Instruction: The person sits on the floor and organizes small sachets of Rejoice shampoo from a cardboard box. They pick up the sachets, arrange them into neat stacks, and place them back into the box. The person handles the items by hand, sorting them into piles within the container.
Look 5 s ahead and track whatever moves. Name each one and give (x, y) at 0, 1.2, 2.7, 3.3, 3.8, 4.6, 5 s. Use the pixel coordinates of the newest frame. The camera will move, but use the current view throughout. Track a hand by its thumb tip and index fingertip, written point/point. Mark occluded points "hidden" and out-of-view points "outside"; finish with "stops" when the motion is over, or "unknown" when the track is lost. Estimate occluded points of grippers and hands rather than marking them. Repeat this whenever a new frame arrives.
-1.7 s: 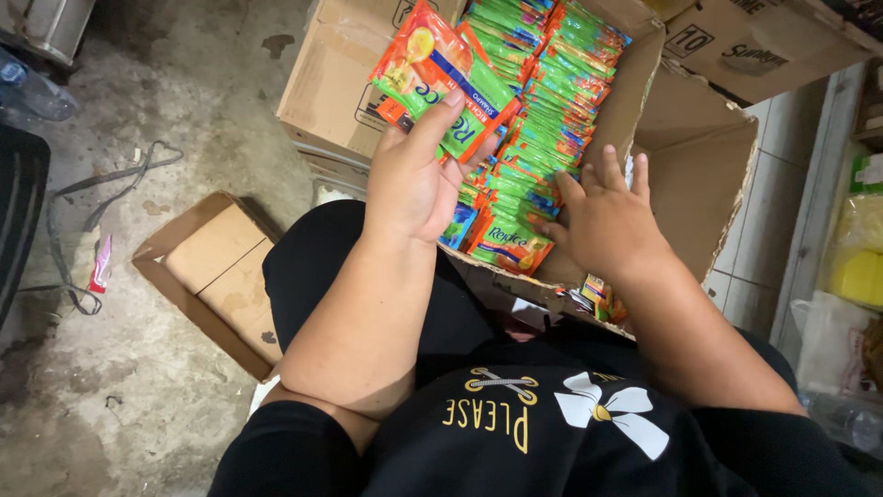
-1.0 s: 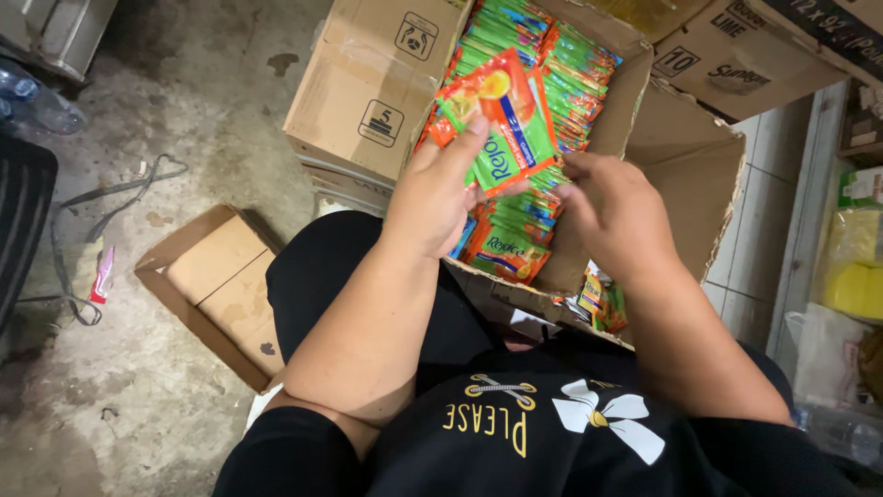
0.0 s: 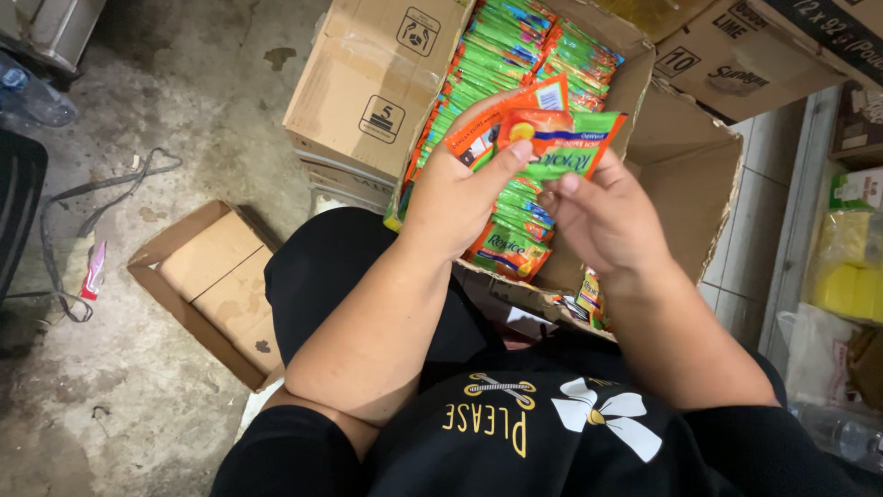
green and orange Rejoice shampoo sachet: (563, 145) hidden hidden hidden (462, 209) stops
green Rejoice 3-in-1 sachet: (499, 116) (363, 75) (552, 193) (587, 163) (506, 254) (495, 244) (525, 249)
left hand: (527, 146)/(525, 98) (370, 89)/(382, 63) (518, 150)/(532, 111) (529, 171)/(536, 124) (465, 113)/(457, 67) (466, 118)/(450, 67) (472, 116)/(459, 67)
right hand: (569, 176)/(566, 144) (429, 225)/(421, 165) (562, 182)/(616, 109) (585, 176)/(590, 121) (510, 243)/(515, 225) (494, 261)/(505, 210) (511, 234)/(504, 219)

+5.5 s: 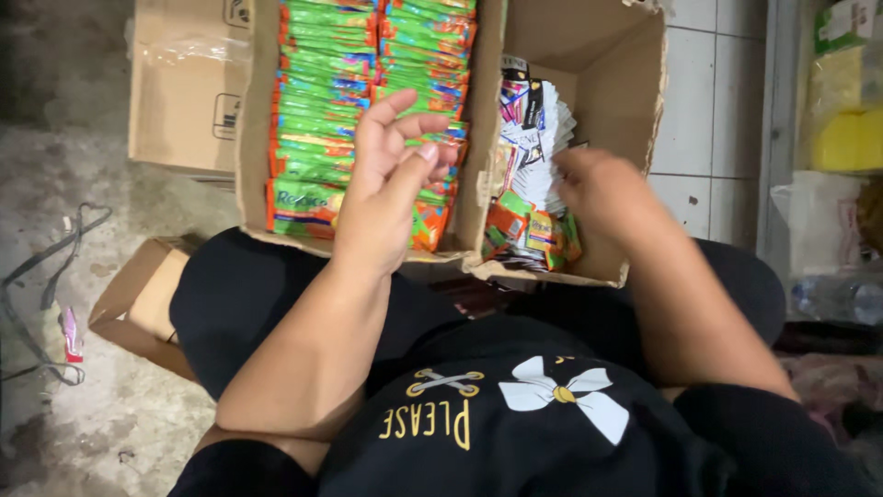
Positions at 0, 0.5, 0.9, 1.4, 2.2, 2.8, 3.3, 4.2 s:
green and orange Rejoice shampoo sachet: (508, 221) (500, 221) (512, 158) (524, 160) (422, 128) (413, 135) (471, 158) (443, 127)
bunch of green, orange and blue sachets: hidden (483, 232) (483, 232) (481, 241) (478, 254) (494, 188) (559, 169) (458, 128)
left hand: (429, 149)/(411, 95) (446, 154)/(437, 110) (461, 155)/(467, 128) (496, 161)/(503, 136) (396, 136)/(398, 118) (387, 135)/(386, 115) (465, 173)/(462, 133) (427, 141)/(439, 115)
right hand: (560, 186)/(560, 162) (514, 214)/(488, 204) (532, 161)/(531, 152) (549, 191)/(548, 178) (478, 243)/(481, 222) (500, 182)/(500, 152) (578, 163)/(554, 112) (548, 228)/(520, 205)

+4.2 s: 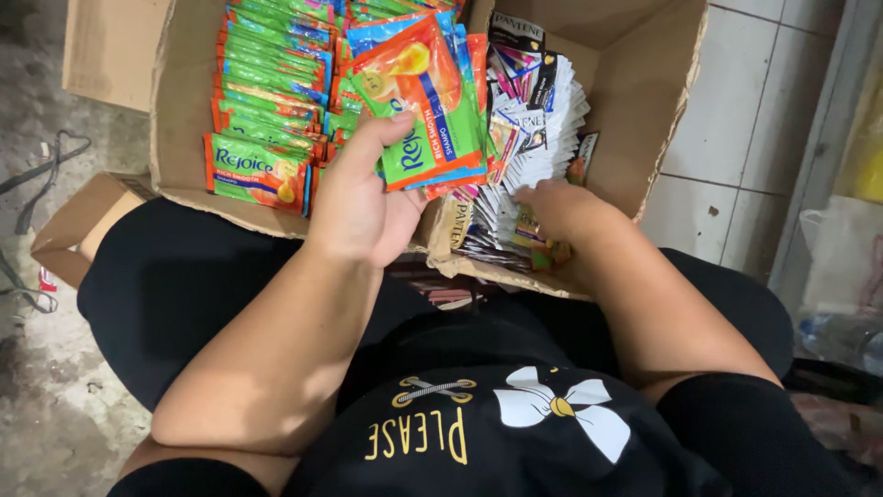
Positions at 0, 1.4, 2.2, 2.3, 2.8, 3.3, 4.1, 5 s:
bunch of green, orange and blue sachets: (430, 108) (484, 139) (368, 69) (362, 68) (373, 68) (379, 69) (378, 81) (461, 128)
gold Rejoice conditioner sachet: (533, 232) (533, 124) (418, 48) (410, 47) (423, 48) (431, 44) (432, 56) (502, 102)
green Rejoice 3-in-1 sachet: hidden (506, 210) (460, 156) (455, 153) (463, 149) (468, 146) (468, 152) (514, 187)
left hand: (398, 120)/(419, 88) (499, 165)/(502, 118) (425, 105)/(428, 67) (421, 104)/(424, 66) (430, 98)/(434, 65) (438, 98)/(441, 64) (437, 104)/(441, 67) (491, 148)/(483, 102)
right hand: (546, 224)/(519, 195) (532, 151)/(565, 79) (571, 171)/(572, 160) (571, 167)/(576, 162) (567, 183)/(571, 167) (582, 122)/(579, 116) (546, 219)/(554, 193) (671, 117)/(698, 63)

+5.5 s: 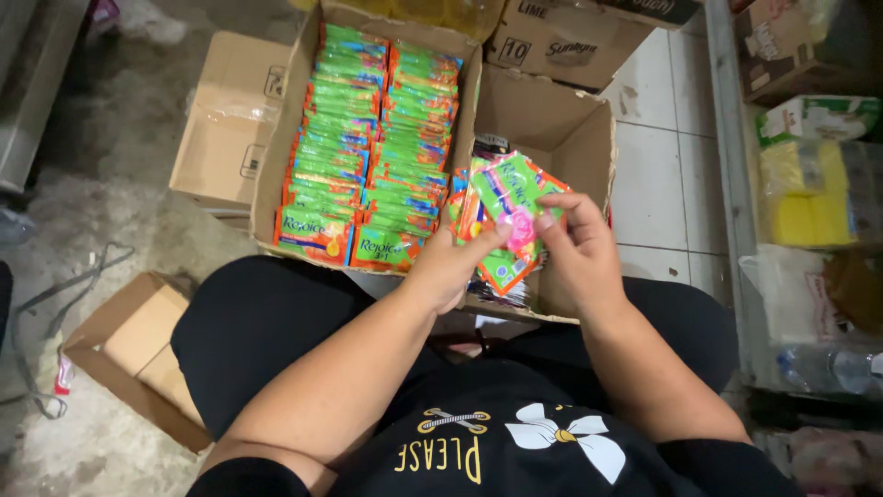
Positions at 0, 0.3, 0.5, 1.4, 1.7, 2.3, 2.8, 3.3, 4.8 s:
bunch of green, orange and blue sachets: (466, 207) (482, 216) (468, 212) (390, 169) (229, 152) (215, 155) (217, 153) (228, 154) (271, 142)
gold Rejoice conditioner sachet: (476, 218) hidden hidden hidden hidden hidden hidden hidden (209, 116)
green and pink Rejoice sachet: (509, 202) (509, 210) (488, 207) (455, 179) (472, 191) (395, 249) (394, 267) (396, 256) (407, 267)
green and orange Rejoice shampoo sachet: hidden hidden hidden (401, 164) (245, 142) (216, 138) (217, 142) (226, 143) (448, 112)
green Rejoice 3-in-1 sachet: hidden hidden hidden hidden (192, 172) (178, 178) (177, 177) (185, 178) (247, 156)
green Rejoice 3-in-1 sachet: (505, 268) (501, 276) (490, 268) (426, 237) (310, 191) (282, 173) (285, 173) (291, 176) (326, 190)
left hand: (502, 229)/(494, 203) (500, 245)/(502, 217) (493, 237)/(488, 197) (416, 193)/(410, 160) (257, 159)/(247, 133) (224, 156)/(234, 141) (222, 156)/(234, 139) (228, 157)/(238, 136) (286, 170)/(278, 147)
right hand: (541, 222)/(543, 206) (534, 224)/(557, 198) (518, 227)/(539, 199) (485, 206)/(483, 191) (498, 192)/(493, 171) (421, 245)/(409, 235) (398, 276)/(404, 238) (402, 268)/(402, 218) (465, 104)/(465, 95)

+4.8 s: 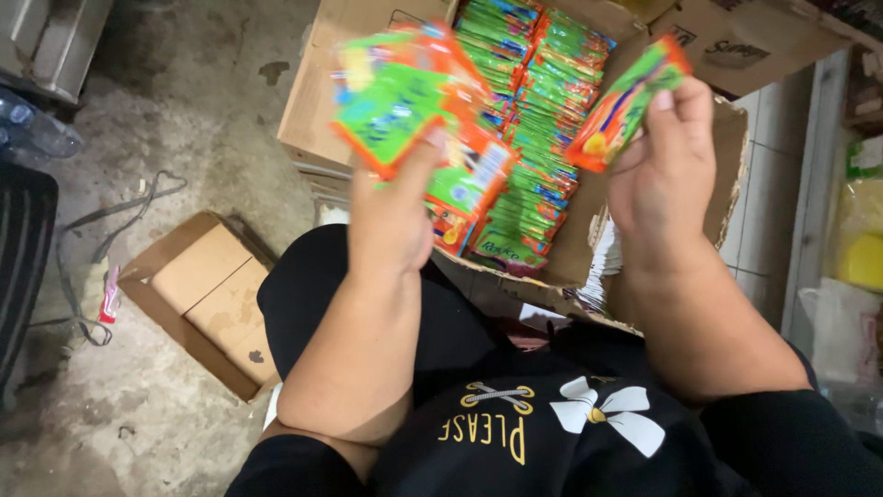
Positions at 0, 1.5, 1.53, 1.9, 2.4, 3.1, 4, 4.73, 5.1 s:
bunch of green, orange and blue sachets: (421, 104) (400, 111) (402, 113) (487, 147) (386, 112) (286, 119) (317, 109) (488, 151) (425, 109)
gold Rejoice conditioner sachet: (362, 62) (350, 70) (357, 72) (494, 112) (422, 93) (304, 101) (351, 93) (520, 152) (601, 121)
green Rejoice 3-in-1 sachet: (392, 116) (381, 126) (385, 129) (497, 164) (523, 95) (436, 218) (442, 226) hidden hidden
green Rejoice 3-in-1 sachet: (469, 168) (456, 180) (456, 183) (502, 242) (458, 192) (390, 164) (416, 176) (513, 232) (459, 169)
left hand: (435, 141)/(422, 109) (419, 144)/(412, 114) (424, 146)/(418, 115) (501, 198)/(492, 142) (414, 126)/(395, 89) (316, 125)/(300, 92) (360, 125)/(341, 86) (525, 186)/(504, 135) (454, 135)/(436, 102)
right hand: (653, 99)/(657, 89) (462, 187)/(465, 152) (477, 172)/(476, 142) (525, 160)/(554, 91) (561, 116)/(577, 105) (447, 233)/(440, 204) (462, 214)/(450, 186) (564, 138)/(570, 126) (626, 105)/(630, 99)

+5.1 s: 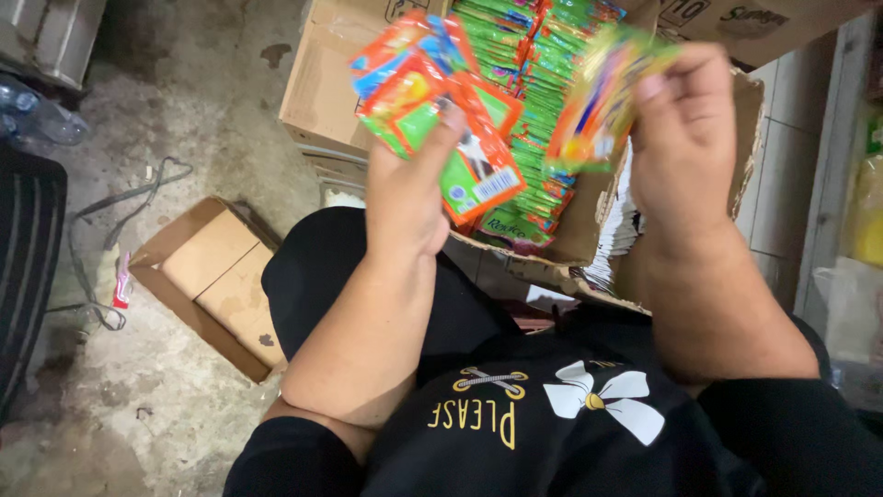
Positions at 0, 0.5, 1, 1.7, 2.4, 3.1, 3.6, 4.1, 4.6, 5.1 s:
bunch of green, orange and blue sachets: (425, 90) (418, 96) (415, 95) (423, 97) (437, 100) (442, 109) (331, 104) (320, 112) (336, 112) (373, 114)
gold Rejoice conditioner sachet: (607, 99) (508, 233) stops
green Rejoice 3-in-1 sachet: (461, 152) (458, 149) (454, 148) (463, 156) (503, 147) (541, 115) (533, 122) (447, 210) (445, 214) (442, 219)
left hand: (455, 117)/(437, 83) (443, 114)/(427, 76) (439, 117)/(418, 80) (457, 122)/(436, 78) (461, 124)/(440, 82) (442, 117)/(443, 82) (322, 118)/(327, 77) (309, 125)/(313, 85) (321, 123)/(337, 86) (361, 117)/(360, 77)
right hand: (634, 82)/(639, 76) (508, 239)/(522, 173) (506, 241)/(516, 143) (520, 223)/(518, 179) (555, 163)/(554, 148) (574, 159)/(578, 143) (565, 120)/(584, 88) (422, 191)/(425, 165) (433, 218)/(428, 142) (488, 157)/(489, 96)

